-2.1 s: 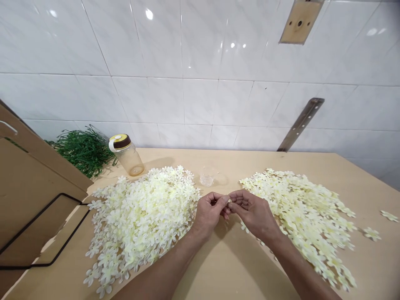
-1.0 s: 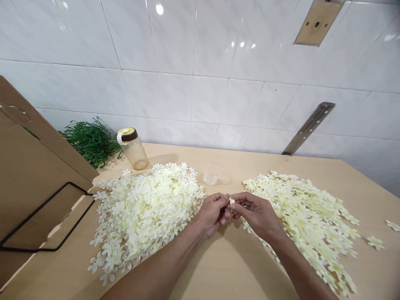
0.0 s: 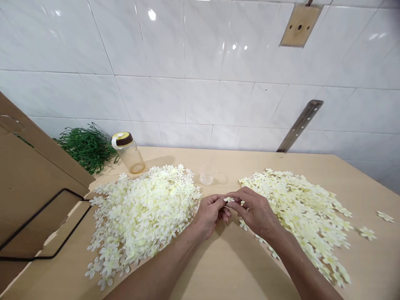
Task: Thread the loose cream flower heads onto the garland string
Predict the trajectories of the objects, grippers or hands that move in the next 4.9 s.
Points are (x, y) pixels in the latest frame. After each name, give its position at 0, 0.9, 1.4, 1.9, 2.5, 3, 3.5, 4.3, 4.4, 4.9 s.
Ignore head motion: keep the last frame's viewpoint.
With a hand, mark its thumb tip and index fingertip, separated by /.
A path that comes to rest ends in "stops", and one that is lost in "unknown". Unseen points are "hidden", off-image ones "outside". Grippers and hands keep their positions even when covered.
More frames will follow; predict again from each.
right hand: (231, 202)/(226, 197) (233, 199)/(229, 193) (233, 196)/(230, 198) (232, 196)/(231, 195) (231, 201)/(228, 196) (229, 198)/(225, 192) (238, 194)/(235, 202) (237, 192)/(234, 204) (236, 193)/(233, 207) (233, 196)/(233, 210)

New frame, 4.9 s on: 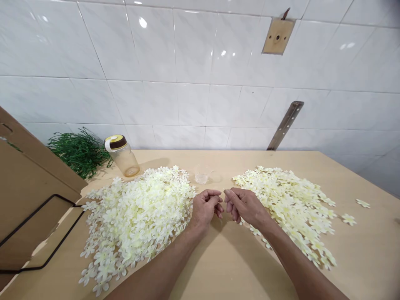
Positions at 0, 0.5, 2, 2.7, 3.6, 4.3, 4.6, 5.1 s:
right hand: (227, 192)/(228, 206) (232, 188)/(232, 204) (232, 192)/(231, 201) (228, 200)/(223, 196) (228, 194)/(225, 196) (229, 194)/(226, 200) (226, 194)/(224, 196) (228, 195)/(225, 199)

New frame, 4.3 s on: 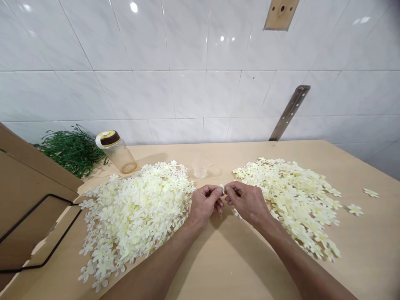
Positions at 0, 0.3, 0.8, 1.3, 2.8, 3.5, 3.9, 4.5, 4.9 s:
left hand: (224, 189)/(223, 193) (222, 186)/(223, 193) (223, 186)/(222, 196) (223, 188)/(223, 195) (218, 183)/(217, 192) stops

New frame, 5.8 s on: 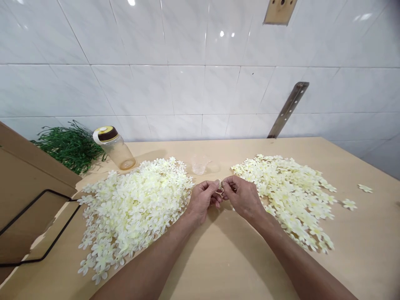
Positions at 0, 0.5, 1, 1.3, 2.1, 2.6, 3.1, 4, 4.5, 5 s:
small stack of cream flower heads: (221, 187) (221, 183) (214, 180) (214, 181) (211, 178) (209, 177) (219, 183) stops
left hand: (221, 182)/(220, 190) (221, 183)/(220, 190) (213, 177)/(213, 184) (213, 178)/(213, 184) (210, 177)/(209, 182) (208, 175)/(207, 180) (218, 182)/(220, 189) (220, 183)/(220, 190) (221, 183)/(221, 189) (219, 183)/(218, 187)

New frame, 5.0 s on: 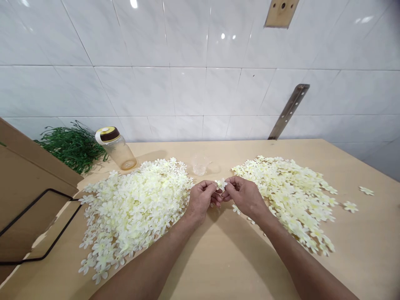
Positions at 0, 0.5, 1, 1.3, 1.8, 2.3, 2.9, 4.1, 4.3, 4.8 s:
small stack of cream flower heads: (221, 184) (208, 178) (203, 176) (208, 179) (207, 180) (208, 181) (214, 183) (218, 185) stops
left hand: (220, 184)/(218, 188) (208, 176)/(208, 182) (202, 176)/(203, 181) (205, 179)/(207, 186) (203, 180)/(206, 185) (203, 180)/(206, 186) (211, 181)/(212, 187) (217, 181)/(219, 190) stops
right hand: (227, 186)/(225, 189) (228, 184)/(227, 187) (227, 182)/(224, 182) (214, 171)/(211, 165) unknown

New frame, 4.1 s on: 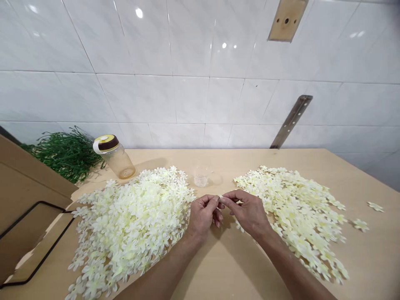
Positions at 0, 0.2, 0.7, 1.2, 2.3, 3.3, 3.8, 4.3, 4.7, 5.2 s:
right hand: (223, 197)/(222, 202) (224, 196)/(223, 202) (225, 197)/(219, 198) (223, 198)/(216, 199) (223, 197)/(223, 203) (223, 200)/(221, 203) (223, 198)/(224, 206) (226, 193)/(231, 209) (226, 196)/(223, 195) (222, 200)/(218, 198)

